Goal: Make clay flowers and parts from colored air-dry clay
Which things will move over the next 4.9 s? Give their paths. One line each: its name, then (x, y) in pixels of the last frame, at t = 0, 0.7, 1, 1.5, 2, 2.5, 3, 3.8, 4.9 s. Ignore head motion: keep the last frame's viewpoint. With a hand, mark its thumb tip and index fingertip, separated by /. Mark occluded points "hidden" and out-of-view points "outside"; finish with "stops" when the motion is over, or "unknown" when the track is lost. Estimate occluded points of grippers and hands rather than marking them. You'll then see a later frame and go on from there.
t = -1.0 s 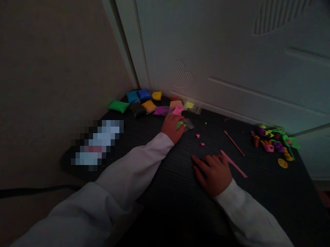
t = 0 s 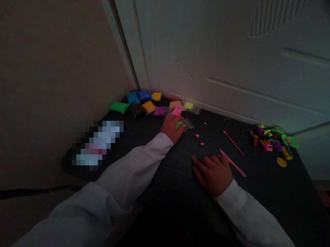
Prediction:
small green clay leaf: hidden hidden (216, 157) (213, 157) (212, 156) (213, 155) (214, 157) (215, 158) (217, 147)
left hand: (182, 125)/(184, 120) (183, 125)/(185, 120) (193, 133)/(196, 128) (211, 161)/(215, 155) (209, 157)/(213, 154) (209, 157)/(212, 154) (203, 161)/(214, 161) (203, 162)/(213, 163) (205, 146)/(210, 142)
right hand: (196, 169)/(193, 159) (209, 160)/(205, 154) (217, 159)/(216, 156) (214, 159)/(211, 157) (213, 159)/(211, 156) (215, 158)/(210, 156) (214, 162)/(211, 155) (218, 158)/(213, 153) (222, 149)/(220, 148)

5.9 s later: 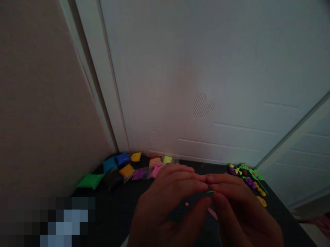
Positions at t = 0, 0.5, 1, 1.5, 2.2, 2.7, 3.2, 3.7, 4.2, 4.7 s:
small green clay leaf: (210, 192) (214, 203) (214, 205) (224, 225) (233, 240) (230, 234) (223, 221) (217, 206) (215, 203) (211, 198)
left hand: (204, 200)/(212, 191) (203, 204)/(216, 205) (207, 209)/(210, 202) (215, 232)/(218, 214) outside/(226, 231) (220, 245)/(220, 221) (216, 232)/(216, 217) (205, 208)/(217, 212) (205, 202)/(213, 201) (206, 195)/(211, 197)
right hand: (214, 198)/(214, 193) (219, 208)/(219, 195) (217, 208)/(217, 202) (225, 227)/(222, 225) (222, 237)/(224, 241) outside/(224, 234) (226, 231)/(225, 222) (223, 220)/(223, 206) (221, 207)/(218, 203) (218, 209)/(213, 197)

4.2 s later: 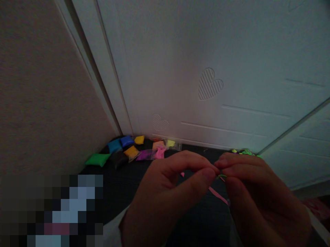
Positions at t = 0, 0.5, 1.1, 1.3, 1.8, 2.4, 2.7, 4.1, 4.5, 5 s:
small green clay leaf: (222, 176) (217, 172) (186, 147) (182, 146) (182, 147) (190, 152) (191, 153) (199, 148) (197, 153) (202, 160)
small pink clay rose: hidden hidden (188, 183) (188, 183) (214, 160) (203, 161) (200, 160) (207, 150) (205, 153) (208, 159)
left hand: (211, 175)/(219, 175) (211, 169)/(217, 172) (181, 144)/(187, 149) (176, 143)/(183, 148) (181, 144)/(191, 149) (186, 153)/(193, 150) (189, 155)/(194, 152) (192, 154)/(199, 151) (193, 154)/(202, 153) (197, 160)/(204, 156)
right hand: (227, 181)/(226, 176) (224, 183)/(220, 171) (190, 190)/(186, 180) (190, 185)/(185, 183) (214, 165)/(207, 165) (200, 169)/(202, 156) (197, 171)/(199, 155) (204, 156)/(208, 145) (201, 162)/(205, 150) (205, 165)/(207, 155)

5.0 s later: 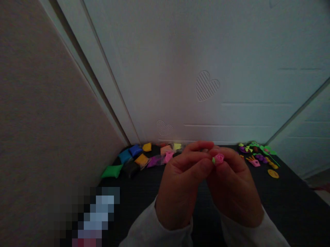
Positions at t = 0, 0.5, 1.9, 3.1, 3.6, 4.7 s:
small green clay leaf: (213, 161) (214, 160) (230, 157) (209, 154) (213, 156) (219, 163)
small pink clay rose: (219, 159) (219, 159) (227, 155) (215, 155) (218, 161) (225, 164)
left hand: (209, 162)/(215, 157) (210, 161)/(217, 161) (213, 172)/(215, 165) (206, 161)/(212, 155) (211, 163)/(217, 161) (214, 167)/(220, 162)
right hand: (217, 165)/(218, 156) (218, 165)/(218, 158) (230, 156)/(224, 157) (214, 164)/(215, 155) (222, 167)/(222, 151) (222, 172)/(223, 160)

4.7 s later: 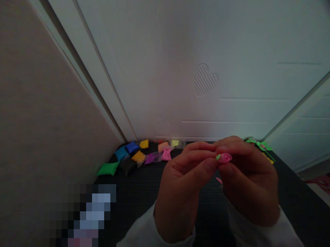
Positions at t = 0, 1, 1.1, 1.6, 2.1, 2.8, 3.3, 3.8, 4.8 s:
small green clay leaf: (218, 157) (207, 157) (207, 157) (205, 159) (211, 161) (220, 163) (215, 165) stops
small pink clay rose: (225, 158) (213, 158) (212, 158) (213, 159) (211, 161) (227, 161) (220, 161) stops
left hand: (213, 162)/(219, 156) (208, 159)/(208, 157) (206, 158)/(209, 156) (204, 157)/(207, 159) (204, 157)/(207, 156) (204, 162)/(210, 156) (211, 169)/(216, 163) (211, 171)/(217, 167) (210, 174)/(213, 166)
right hand: (221, 166)/(223, 154) (212, 167)/(210, 156) (212, 168)/(209, 155) (213, 170)/(211, 157) (211, 170)/(210, 159) (224, 170)/(223, 159) (221, 170)/(218, 161) (220, 171)/(214, 163) (220, 173)/(216, 164)

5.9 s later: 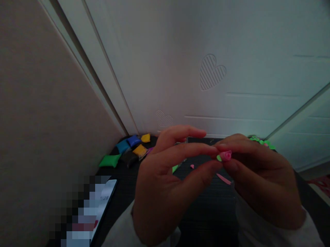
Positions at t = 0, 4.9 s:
small pink clay rose: (226, 156) (202, 162)
right hand: (222, 164)/(222, 152) (217, 158)/(217, 153)

